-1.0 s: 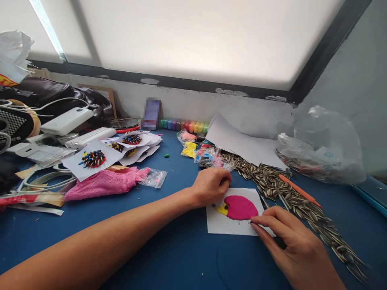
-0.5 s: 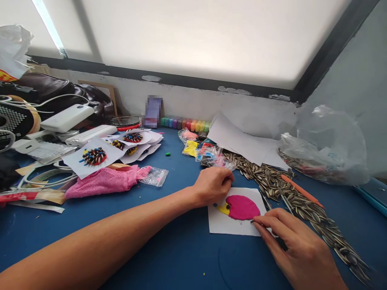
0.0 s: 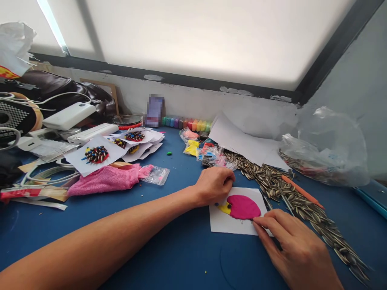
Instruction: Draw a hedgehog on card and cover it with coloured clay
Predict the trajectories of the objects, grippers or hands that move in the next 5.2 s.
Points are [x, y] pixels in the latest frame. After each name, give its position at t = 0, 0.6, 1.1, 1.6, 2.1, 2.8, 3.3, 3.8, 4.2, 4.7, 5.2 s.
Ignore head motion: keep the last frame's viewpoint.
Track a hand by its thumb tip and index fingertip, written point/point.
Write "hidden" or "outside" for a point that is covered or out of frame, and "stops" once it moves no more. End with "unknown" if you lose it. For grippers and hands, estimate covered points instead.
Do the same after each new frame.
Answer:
left hand: [229, 181]/[234, 183] [228, 181]/[234, 182] [229, 181]/[234, 183] [228, 181]/[234, 183] [228, 181]/[234, 183] [227, 180]/[233, 182] [252, 184]/[257, 182] [257, 185]/[261, 192] [259, 177]/[258, 185] [256, 179]/[259, 178] [266, 174]/[255, 191]
right hand: [260, 221]/[255, 224] [258, 223]/[253, 226] [261, 230]/[251, 223] [264, 236]/[253, 222] [264, 238]/[251, 222] [265, 239]/[254, 223] [280, 214]/[267, 204] [266, 187]/[258, 185] [265, 193]/[256, 191] [265, 194]/[256, 194] [265, 191]/[258, 191]

